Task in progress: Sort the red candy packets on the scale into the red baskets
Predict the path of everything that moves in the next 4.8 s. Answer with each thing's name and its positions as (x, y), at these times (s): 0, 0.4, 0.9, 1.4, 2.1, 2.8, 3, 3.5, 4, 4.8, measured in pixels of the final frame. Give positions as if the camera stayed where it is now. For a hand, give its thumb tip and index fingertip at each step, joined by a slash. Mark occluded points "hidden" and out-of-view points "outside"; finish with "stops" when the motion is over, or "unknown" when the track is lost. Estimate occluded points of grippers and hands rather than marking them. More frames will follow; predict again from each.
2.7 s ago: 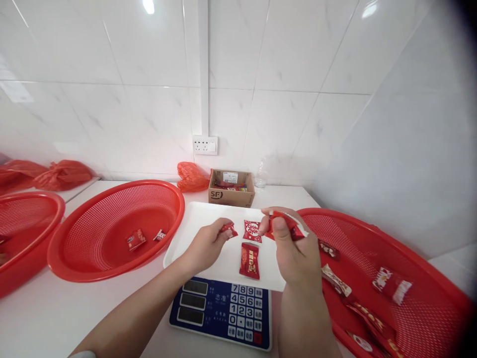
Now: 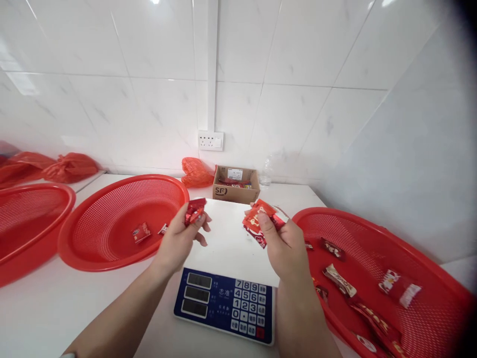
small dark red candy packet with gold lettering: (195, 210) (173, 209) (154, 208) stops
red candy packet with white edges: (256, 228) (256, 228) (256, 228) (256, 228) (256, 228) (256, 228) (256, 228) (252, 234) (248, 241) (240, 231)
red candy packet with white edges: (259, 230) (256, 234) (225, 251) (234, 240) (206, 231) (219, 240) (217, 242) (214, 240) (204, 235) (217, 235)
small orange-red candy packet: (259, 215) (252, 219) (216, 231) (150, 205) (131, 227) stops
left hand: (207, 213)/(206, 209) (157, 219)/(163, 194) (221, 237)/(223, 245) (163, 203)/(166, 205) (210, 231)/(213, 241) (217, 230)/(221, 246) (216, 234)/(220, 250) (215, 243)/(224, 246) (206, 234)/(215, 237) (215, 244)/(223, 237)
right hand: (257, 210)/(248, 209) (248, 215)/(241, 212) (225, 227)/(214, 236) (243, 215)/(248, 242) (244, 229)/(248, 212) (224, 246)/(216, 246) (219, 246)/(215, 255) (225, 238)/(223, 251) (244, 252)/(241, 235) (229, 240)/(225, 235)

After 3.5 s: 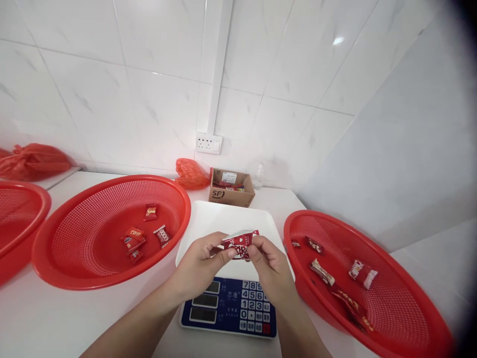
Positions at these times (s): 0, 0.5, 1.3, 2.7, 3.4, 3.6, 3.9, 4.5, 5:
red candy packet with white edges: (257, 237) (252, 243) (258, 235) (256, 241) (244, 229) (248, 230) (260, 223) (258, 226) (241, 234)
red candy packet with white edges: (239, 245) (232, 241) (242, 240) (242, 249) (238, 264) (244, 266) (251, 253) (216, 213) (156, 221)
left hand: (243, 249)/(245, 250) (234, 240)/(237, 242) (240, 248)/(244, 241) (233, 249)/(234, 262) (240, 255)/(246, 272) (240, 249)/(238, 274) (249, 264)/(230, 278) (206, 222)/(211, 239) (220, 228)/(226, 219)
right hand: (247, 243)/(242, 255) (249, 254)/(244, 237) (249, 244)/(244, 239) (254, 250)/(248, 254) (257, 249)/(241, 247) (255, 243)/(251, 257) (267, 237)/(260, 248) (263, 236)/(255, 232) (237, 252)/(243, 235)

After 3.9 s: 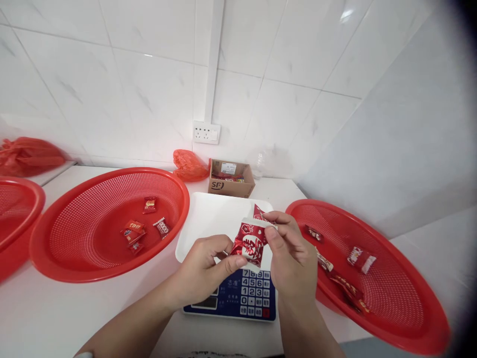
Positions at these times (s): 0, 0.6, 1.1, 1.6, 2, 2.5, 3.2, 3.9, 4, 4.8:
red candy packet with white edges: (259, 214) (257, 217) (240, 225) (236, 233) (241, 240) (242, 244) (242, 247) (246, 246) stops
red candy packet with white edges: (250, 244) (213, 204) (150, 215) stops
left hand: (248, 255)/(228, 269) (202, 214)/(209, 231) (218, 219)/(224, 210) (238, 242)/(240, 225) (233, 240)/(234, 236) (232, 239)/(224, 250) (239, 257)/(238, 245) (239, 257)/(239, 245) (237, 257)/(239, 243) (234, 253)/(236, 241)
right hand: (266, 227)/(259, 238) (262, 226)/(254, 222) (236, 243)/(242, 226) (246, 242)/(243, 232) (248, 241)/(243, 238) (253, 234)/(247, 243) (233, 260)/(234, 231) (237, 257)/(238, 236) (234, 257)/(237, 236) (247, 253)/(236, 234)

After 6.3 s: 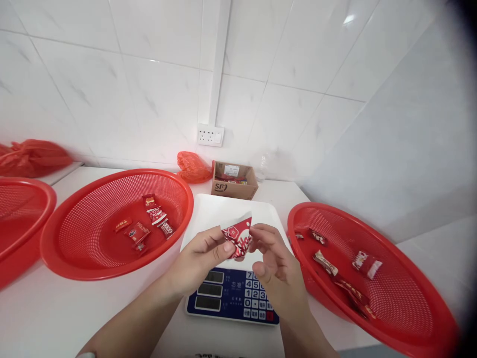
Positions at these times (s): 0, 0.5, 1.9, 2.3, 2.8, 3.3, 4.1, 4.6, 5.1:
red candy packet with white edges: (238, 238) (208, 239) (156, 242) (156, 242) (156, 242) (156, 242) (156, 242) hidden hidden
red candy packet with white edges: (157, 216) (157, 216) (159, 218) (231, 202) (311, 235) (310, 241) (292, 239) (213, 228) (162, 221)
left hand: (236, 243)/(249, 239) (209, 207)/(221, 219) (174, 210)/(170, 212) (217, 199)/(208, 199) (290, 234)/(288, 223) (289, 255)/(295, 228) (287, 252)/(286, 233) unknown
right hand: (253, 263)/(249, 232) (255, 255)/(250, 235) (317, 241)/(311, 226) (271, 226)/(266, 203) (313, 251)/(287, 210) (326, 265)/(308, 217) (310, 253)/(295, 225) unknown

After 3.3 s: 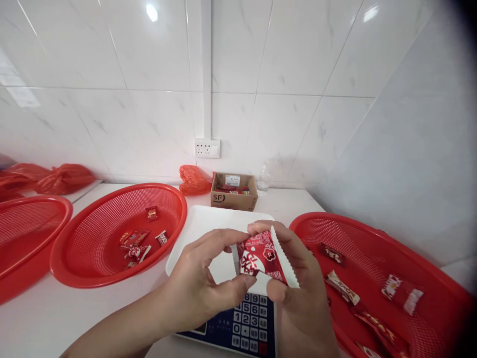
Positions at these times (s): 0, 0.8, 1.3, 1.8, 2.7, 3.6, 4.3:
red candy packet with white edges: (262, 258) (251, 256) (184, 241) (145, 233) (145, 233) hidden hidden
red candy packet with black character: hidden hidden hidden hidden hidden (246, 284) (237, 271)
right hand: (266, 286)/(260, 231) (255, 271)/(249, 240) unknown

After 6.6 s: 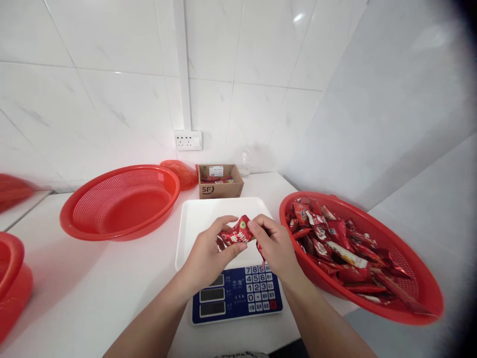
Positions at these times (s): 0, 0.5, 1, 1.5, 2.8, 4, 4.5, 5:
red candy packet with white lettering and green dot: (236, 234) (230, 226) (240, 235) (234, 235) (215, 225) stops
red candy packet with black character: (262, 250) (267, 249) (262, 252) (258, 254) (251, 249) (249, 256) (249, 245) (245, 241)
left hand: (245, 242)/(239, 221) (231, 230)/(231, 220) (239, 241)/(241, 233) (233, 238)/(235, 228) (245, 242)/(253, 245) (243, 243)/(247, 262) (258, 263)/(255, 243) (248, 252)/(246, 251)
right hand: (249, 219)/(254, 238) (259, 218)/(260, 234) (249, 225)/(256, 242) (248, 221)/(249, 236) (266, 265)/(233, 231) (259, 256)/(239, 234) (252, 255)/(242, 234) (246, 250)/(234, 233)

